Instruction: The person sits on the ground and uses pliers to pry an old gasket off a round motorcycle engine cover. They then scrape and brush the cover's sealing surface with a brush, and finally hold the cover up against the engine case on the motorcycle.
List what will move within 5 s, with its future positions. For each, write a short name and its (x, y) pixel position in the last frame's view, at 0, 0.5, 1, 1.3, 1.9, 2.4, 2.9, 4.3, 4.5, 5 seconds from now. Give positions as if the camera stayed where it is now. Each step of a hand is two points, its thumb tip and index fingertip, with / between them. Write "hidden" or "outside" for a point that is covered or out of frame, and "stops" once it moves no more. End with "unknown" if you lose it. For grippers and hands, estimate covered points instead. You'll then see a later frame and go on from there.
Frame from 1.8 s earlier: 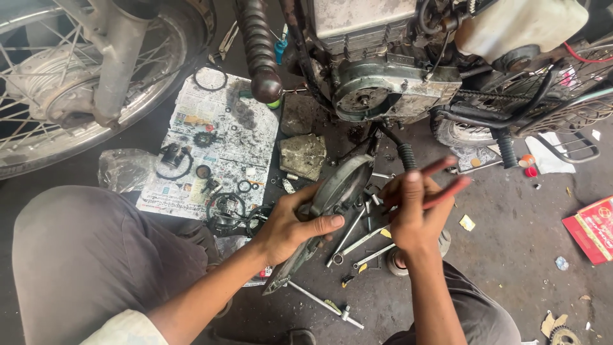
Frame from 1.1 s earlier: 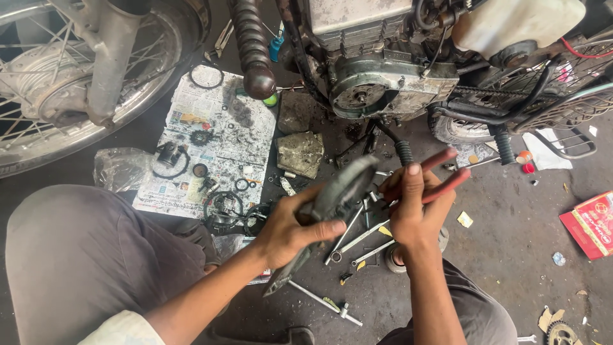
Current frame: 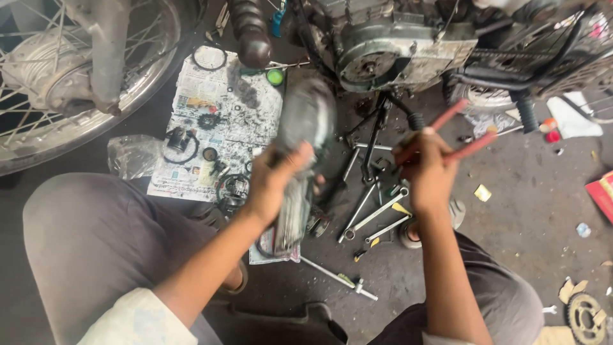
metal engine cover: (302, 163) (279, 147) (284, 169) (292, 171) (314, 189) (311, 190) (292, 163) (306, 175) (308, 175) (310, 182)
red-handled pliers: (443, 144) (378, 249) (356, 267) stops
dark dirty rag: (332, 196) (332, 196) (334, 179) (406, 122) (346, 122) (360, 145) (403, 147) (342, 128) (344, 121) (344, 117)
left hand: (309, 157)/(315, 147) (267, 115)/(295, 132) (277, 136)/(299, 157) (281, 138)/(309, 161) (313, 170)/(332, 166) (332, 184)/(334, 166) (259, 127)/(316, 152) (296, 151)/(332, 166) (298, 151)/(330, 174) (316, 171)/(326, 173)
right hand: (433, 127)/(407, 146) (354, 231)/(376, 229) (332, 216)/(332, 223) (397, 174)/(394, 171) (357, 179)/(353, 145) (330, 174)/(336, 164) (421, 143)/(411, 138) (335, 137)/(333, 139) (327, 141)/(333, 136) (348, 125)/(349, 139)

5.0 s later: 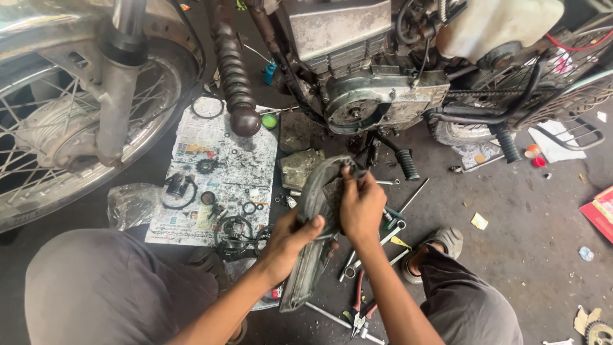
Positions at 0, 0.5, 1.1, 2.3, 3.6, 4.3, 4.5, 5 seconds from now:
metal engine cover: (314, 228) (309, 226) (315, 223) (355, 153) (348, 158) (347, 183) (346, 184) (337, 175)
dark dirty rag: (340, 192) (344, 185) (347, 190) (380, 143) (376, 148) (378, 160) (378, 163) (396, 148)
left hand: (319, 220)/(329, 216) (296, 201)/(328, 220) (292, 195)/(325, 212) (341, 112)/(371, 141) (345, 118)/(378, 146) (353, 150)/(369, 173) (353, 156)/(369, 179) (318, 131)/(370, 162)
right hand: (346, 169)/(347, 181) (335, 182)/(336, 183) (349, 178)/(362, 172) (397, 125)/(395, 113) (389, 133)/(388, 133) (358, 178)/(375, 150) (362, 172)/(374, 158) (431, 130)/(378, 132)

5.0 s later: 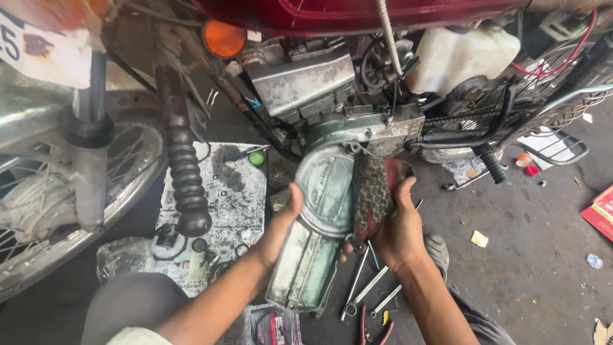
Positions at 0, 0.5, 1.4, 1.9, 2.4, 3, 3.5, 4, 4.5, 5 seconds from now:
metal engine cover: (318, 228) (330, 226) (321, 214) (328, 241) (336, 247) (333, 243) (325, 245) (319, 217) (332, 220) (316, 221)
dark dirty rag: (376, 190) (393, 205) (385, 213) (344, 216) (363, 202) (350, 215) (354, 211) (427, 183) (412, 202) (342, 210)
left hand: (292, 188)/(351, 207) (307, 182)/(359, 205) (292, 181)/(342, 203) (313, 216)/(349, 232) (332, 221)/(350, 236) (330, 222)/(345, 232) (327, 218)/(347, 228) (281, 182)/(339, 209) (301, 190)/(353, 213) (304, 189)/(328, 206)
right hand: (407, 172)/(358, 173) (416, 170)/(405, 164) (396, 211)/(404, 188) (339, 226)/(340, 212) (353, 188)/(355, 188) (343, 201)/(347, 192) (360, 188)/(360, 183) (481, 175)/(461, 160) (410, 189)/(420, 177) (336, 251)/(313, 207)

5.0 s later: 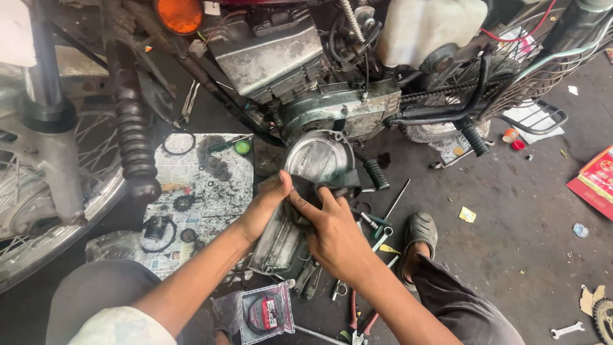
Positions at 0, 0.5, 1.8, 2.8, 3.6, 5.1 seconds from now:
metal engine cover: (297, 206) (298, 202) (307, 205) (299, 184) (303, 208) (303, 218)
dark dirty rag: (324, 194) (319, 228) (316, 213) (311, 215) (315, 204) (320, 177)
left hand: (282, 173)/(311, 191) (291, 178)/(306, 185) (307, 185)/(315, 192) (284, 188)/(281, 192) (297, 187)/(313, 193) (292, 186)/(317, 193)
right hand: (319, 236)/(293, 191) (331, 242)/(303, 199) (316, 228)/(308, 203) (309, 227)/(304, 208) (305, 210)/(302, 198) (324, 208)/(309, 168)

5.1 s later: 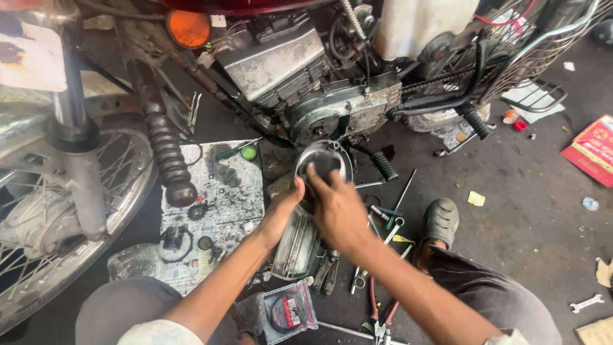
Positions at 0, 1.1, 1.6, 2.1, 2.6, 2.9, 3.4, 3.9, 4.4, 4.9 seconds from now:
metal engine cover: (306, 213) (300, 217) (297, 215) (291, 202) (299, 216) (309, 213) (311, 226) (314, 219) (317, 229) (319, 232)
dark dirty rag: (321, 172) (340, 209) (325, 203) (319, 207) (317, 188) (374, 165) (331, 171) (336, 158) (341, 159) (347, 170)
left hand: (294, 182)/(319, 189) (287, 183)/(322, 201) (287, 183)/(318, 205) (287, 180)/(301, 189) (286, 180)/(321, 205) (295, 183)/(332, 209) (302, 187)/(342, 217) (302, 187)/(341, 211) (307, 188)/(345, 220) (308, 192)/(345, 227)
right hand: (327, 203)/(309, 165) (345, 210)/(320, 176) (341, 213)/(315, 178) (326, 222)/(298, 197) (320, 225)/(308, 172) (388, 153)/(396, 143) (328, 177)/(349, 158) (340, 165)/(338, 159) (332, 165)/(341, 164) (337, 174)/(342, 164)

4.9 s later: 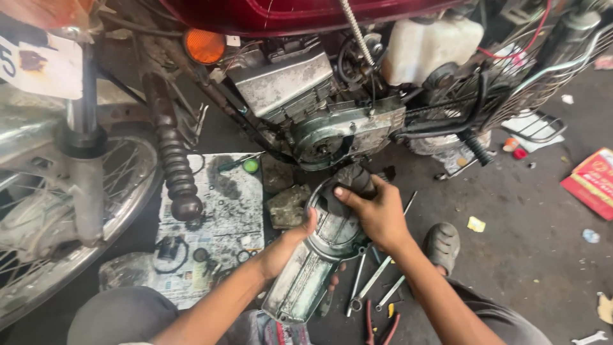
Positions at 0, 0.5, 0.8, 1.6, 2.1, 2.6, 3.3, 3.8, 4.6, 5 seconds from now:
metal engine cover: (320, 249) (319, 254) (320, 229) (345, 161) (338, 156) (340, 160) stops
dark dirty rag: (349, 188) (350, 185) (363, 167) (382, 110) (387, 112) (381, 122) (362, 118) (361, 120) (374, 126) (368, 130)
left hand: (310, 209)/(345, 245) (311, 213)/(345, 249) (300, 186)/(347, 223) (326, 128)/(363, 161) (319, 123)/(359, 154) (325, 126)/(361, 156) (324, 127)/(356, 160) (324, 125)/(360, 161) (322, 132)/(357, 164) (322, 132)/(356, 163)
right hand: (339, 192)/(343, 182) (334, 201)/(341, 181) (371, 180)/(366, 141) (377, 61)/(380, 67) (410, 66)/(405, 91) (377, 80)/(389, 77) (394, 59)/(362, 71) (396, 58)/(370, 80) (380, 84)/(396, 71) (362, 78)/(377, 73)

